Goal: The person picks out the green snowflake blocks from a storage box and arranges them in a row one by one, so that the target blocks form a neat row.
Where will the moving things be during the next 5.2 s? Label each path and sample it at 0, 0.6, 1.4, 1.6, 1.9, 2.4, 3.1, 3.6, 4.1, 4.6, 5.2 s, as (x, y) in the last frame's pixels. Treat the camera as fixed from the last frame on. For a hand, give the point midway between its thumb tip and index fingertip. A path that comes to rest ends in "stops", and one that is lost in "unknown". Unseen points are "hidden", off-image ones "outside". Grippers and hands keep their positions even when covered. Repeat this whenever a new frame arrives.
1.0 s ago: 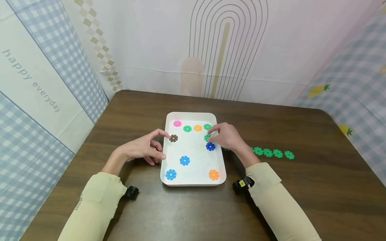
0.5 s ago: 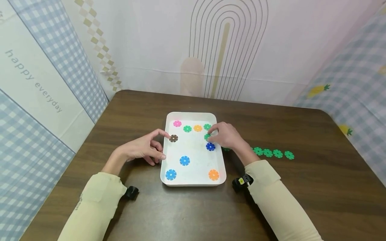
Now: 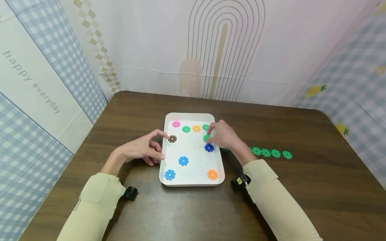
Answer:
green snowflake block: (206, 139) (206, 138) (205, 136) (205, 132) (205, 132) (213, 132) (223, 137) (234, 140) (261, 137) (281, 139) (296, 145)
right hand: (208, 139) (206, 138) (205, 136) (206, 133) (210, 131) (215, 131) (227, 137) (238, 140) (264, 139) (285, 140) (297, 145)

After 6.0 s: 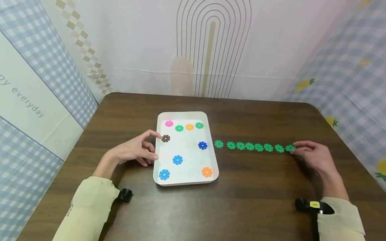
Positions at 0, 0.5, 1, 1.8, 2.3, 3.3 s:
right hand: (292, 148) (292, 149) (294, 148) (267, 120) (222, 111) (181, 122)

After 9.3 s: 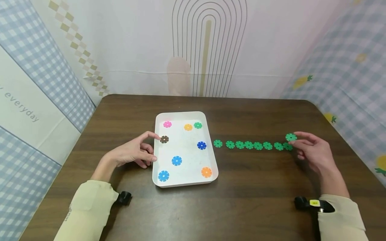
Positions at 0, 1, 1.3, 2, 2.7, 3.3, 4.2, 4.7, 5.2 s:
green snowflake block: (291, 137) (299, 145) (298, 146) stops
right hand: (292, 137) (299, 146) (301, 146) (285, 124) (208, 116) (200, 123) (198, 125) stops

